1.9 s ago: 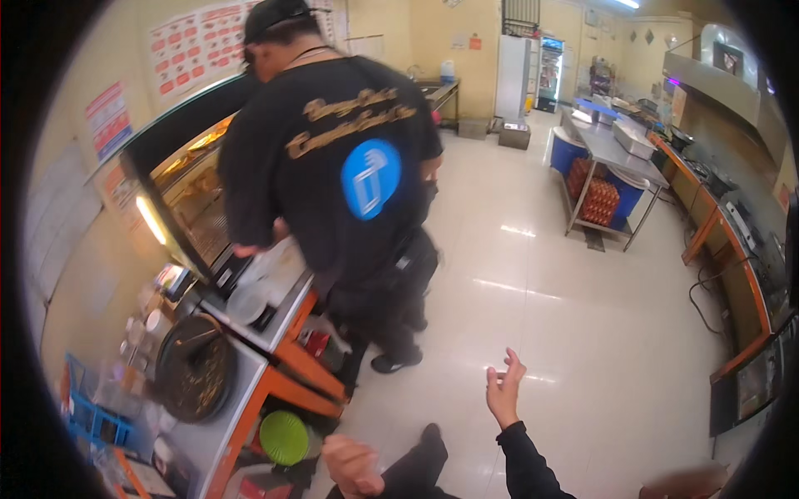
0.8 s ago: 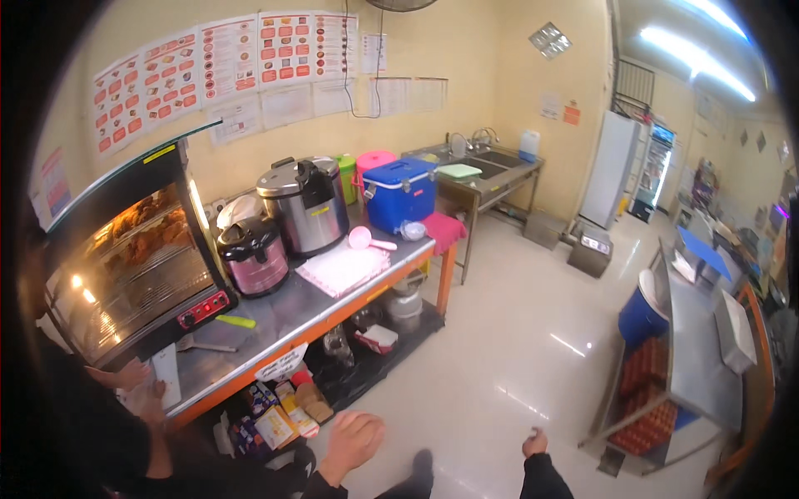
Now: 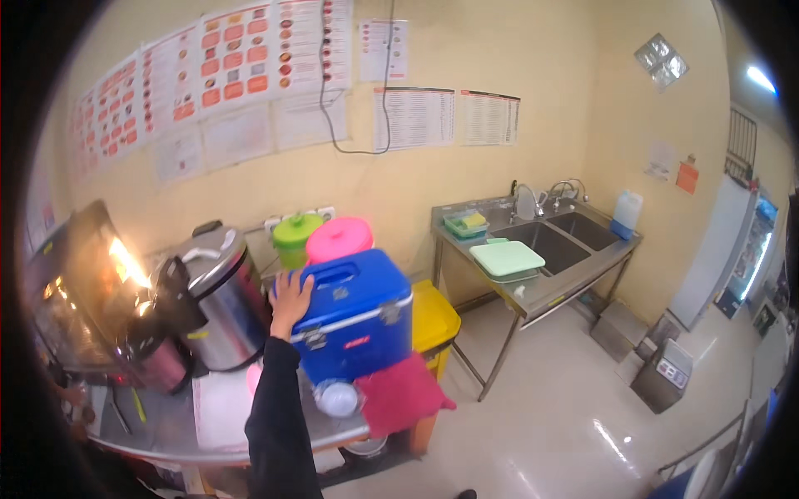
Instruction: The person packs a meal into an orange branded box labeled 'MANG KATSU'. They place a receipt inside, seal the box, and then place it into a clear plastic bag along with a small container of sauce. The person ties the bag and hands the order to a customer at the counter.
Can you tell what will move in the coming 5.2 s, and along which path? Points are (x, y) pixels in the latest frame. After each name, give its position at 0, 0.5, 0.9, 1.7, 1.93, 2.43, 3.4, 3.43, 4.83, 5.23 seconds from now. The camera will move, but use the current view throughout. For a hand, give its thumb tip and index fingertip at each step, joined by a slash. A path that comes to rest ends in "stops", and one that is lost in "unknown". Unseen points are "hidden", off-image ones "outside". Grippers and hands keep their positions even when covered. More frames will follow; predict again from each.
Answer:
green container lid: (297, 227) (297, 227) (297, 227) (297, 227) (303, 235) (326, 189) (303, 224) (302, 228) (296, 241) (296, 241)
paper-wrapped rice ball: hidden hidden hidden hidden hidden hidden (275, 204) (273, 203) outside hidden
left hand: (311, 280)/(300, 270) (324, 296)/(304, 277) (325, 313)/(301, 286) (313, 298)/(285, 288) (312, 294)/(289, 289) (294, 232)/(284, 237) (290, 206)/(264, 202) (288, 203)/(261, 201) outside unknown
right hand: outside (446, 286)/(446, 276) (382, 181)/(380, 171) (316, 217)/(311, 211) (297, 234)/(288, 229) (327, 180)/(322, 179) (298, 214)/(292, 210) (296, 220)/(289, 216) (359, 301)/(348, 285) (305, 432)/(298, 409)

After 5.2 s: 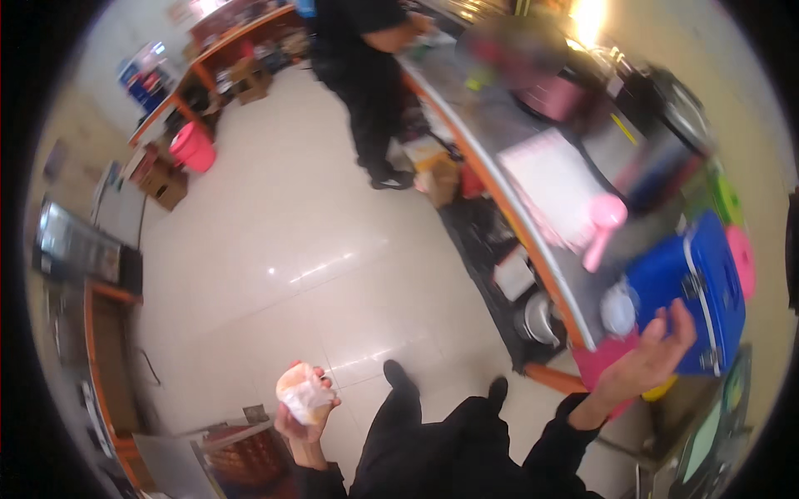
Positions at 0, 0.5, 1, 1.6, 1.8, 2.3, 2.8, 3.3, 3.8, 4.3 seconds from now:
paper-wrapped rice ball: (305, 393) (233, 240) (195, 196) (237, 81) (265, 63) (312, 36) (352, 10) (358, 9) (354, 0) (354, 0)
left hand: (282, 402)/(297, 362) (222, 243)/(230, 221) (185, 199)/(189, 200) (219, 81)/(225, 73) (250, 68)/(253, 63) (257, 118)/(255, 123) (292, 38)/(292, 39) outside stops
right hand: (657, 317)/(674, 300) (247, 239)/(253, 213) (191, 197)/(208, 189) (228, 84)/(241, 79) (259, 61)/(267, 62) (304, 35)/(317, 35) (344, 9)/(354, 10) (355, 9)/(362, 6) (349, 2)/(353, 1) outside

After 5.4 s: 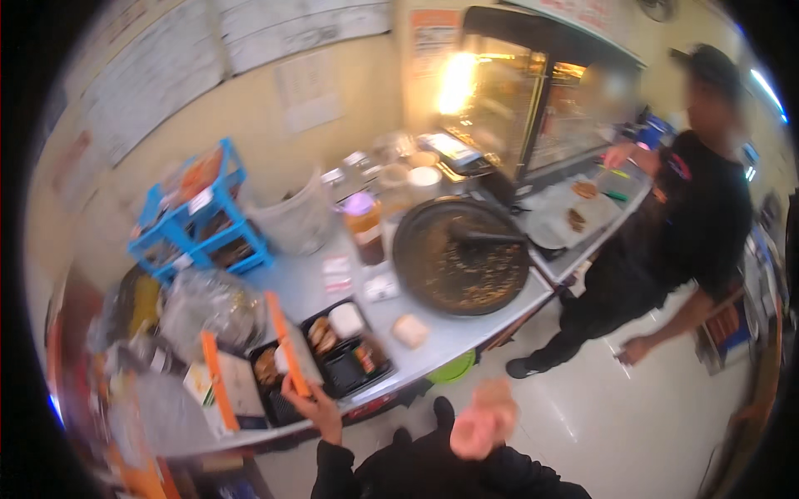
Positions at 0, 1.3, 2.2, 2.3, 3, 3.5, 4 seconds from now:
orange MANG KATSU meal box: (328, 349) (346, 339) (288, 361) (246, 384) (227, 449) (280, 410) (276, 393)
clear pouch of brown sauce: (373, 352) (380, 345) (334, 348) (289, 369) (237, 453) (291, 419) (278, 431)
left hand: (306, 382)/(289, 377) (335, 387)/(328, 383) (282, 426)/(287, 423) (253, 457)/(257, 453) (243, 498)/(233, 496) (275, 450)/(261, 445) (244, 401)/(237, 393)
right hand: (478, 418)/(474, 419) (405, 350)/(409, 348) (374, 364)/(382, 361) (338, 384)/(344, 376) (279, 463)/(262, 437) (327, 431)/(325, 417) (305, 457)/(309, 439)

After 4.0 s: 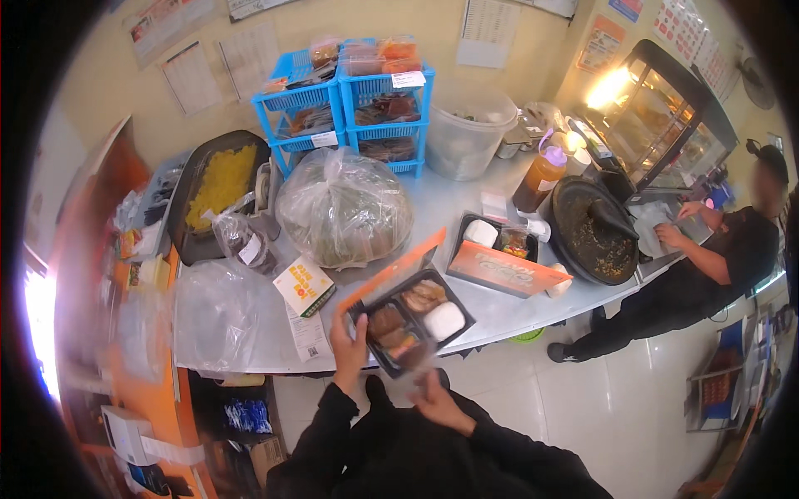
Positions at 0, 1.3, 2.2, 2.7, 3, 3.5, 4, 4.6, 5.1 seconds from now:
orange MANG KATSU meal box: (404, 314) (371, 292) (373, 296) (372, 306) (386, 313) (384, 315) (386, 318) (389, 320) (389, 325)
clear pouch of brown sauce: (418, 358) (382, 357) (382, 357) (382, 357) (382, 357) hidden hidden hidden hidden
left hand: (367, 318)/(353, 307) (342, 262)/(308, 251) (319, 261)/(301, 243) (316, 305)/(314, 282) (343, 341)/(348, 330) (376, 361)/(365, 360) (358, 374)/(362, 363) (365, 375)/(367, 366) (366, 378)/(365, 368)
right hand: (412, 391)/(419, 371) (403, 244)/(437, 224) (420, 215)/(417, 202) (435, 244)/(425, 229) (446, 279)/(439, 267) (450, 321)/(432, 309) (454, 324)/(430, 313) (447, 336)/(433, 317) (444, 333)/(433, 316)

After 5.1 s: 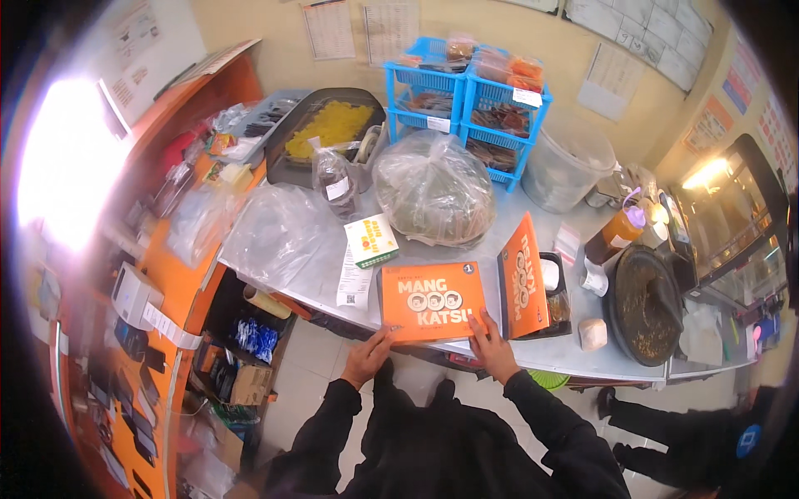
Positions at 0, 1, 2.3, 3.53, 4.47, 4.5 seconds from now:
strip of white printed labels: (171, 328) (171, 328) (180, 323) (144, 327) (171, 338) (173, 336)
left hand: (386, 345)/(390, 335) (399, 350)/(382, 343) (215, 345)/(213, 358) (180, 336)/(184, 334) (209, 363)/(212, 359) (223, 364)/(226, 362)
right hand: (474, 338)/(472, 316) (459, 341)/(455, 321) (240, 320)/(237, 317) (181, 341)/(176, 332) (210, 327)/(206, 320) (229, 319)/(226, 311)

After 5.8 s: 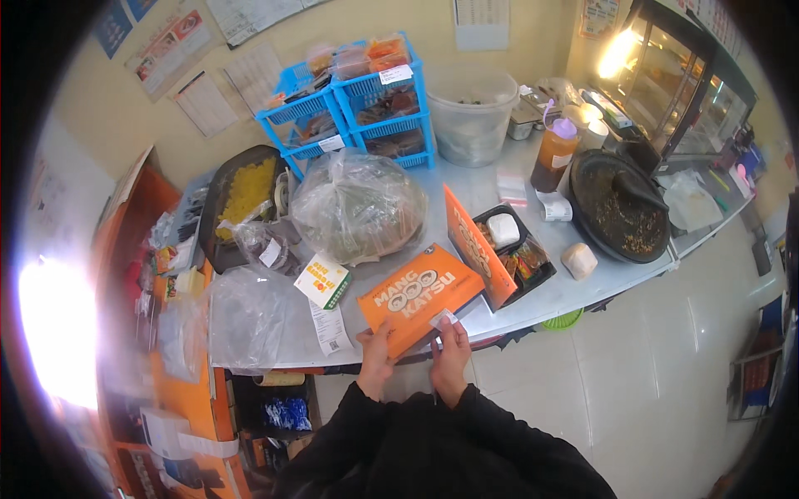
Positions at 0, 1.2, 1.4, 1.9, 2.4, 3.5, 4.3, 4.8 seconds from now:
orange MANG KATSU meal box: (419, 299) (367, 326) (287, 344) (243, 326) (253, 309) (243, 314) (257, 325) (233, 313)
clear plastic bag: (253, 318) (253, 318) (253, 318) (253, 318) (253, 318) (271, 368) (278, 362) (264, 337)
left hand: (387, 318)/(379, 325) (324, 359)/(319, 348) (237, 370)/(244, 361) (213, 345)/(215, 336) (200, 327)/(187, 300) (212, 345)/(228, 326) (227, 331)/(240, 324) (243, 365)/(227, 344)
right hand: (448, 321)/(451, 323) (477, 306)/(424, 296) (340, 329)/(341, 312) (259, 314)/(261, 317) (265, 309)/(272, 294) (270, 313)/(278, 300) (276, 317)/(280, 307) (279, 312)/(284, 296)

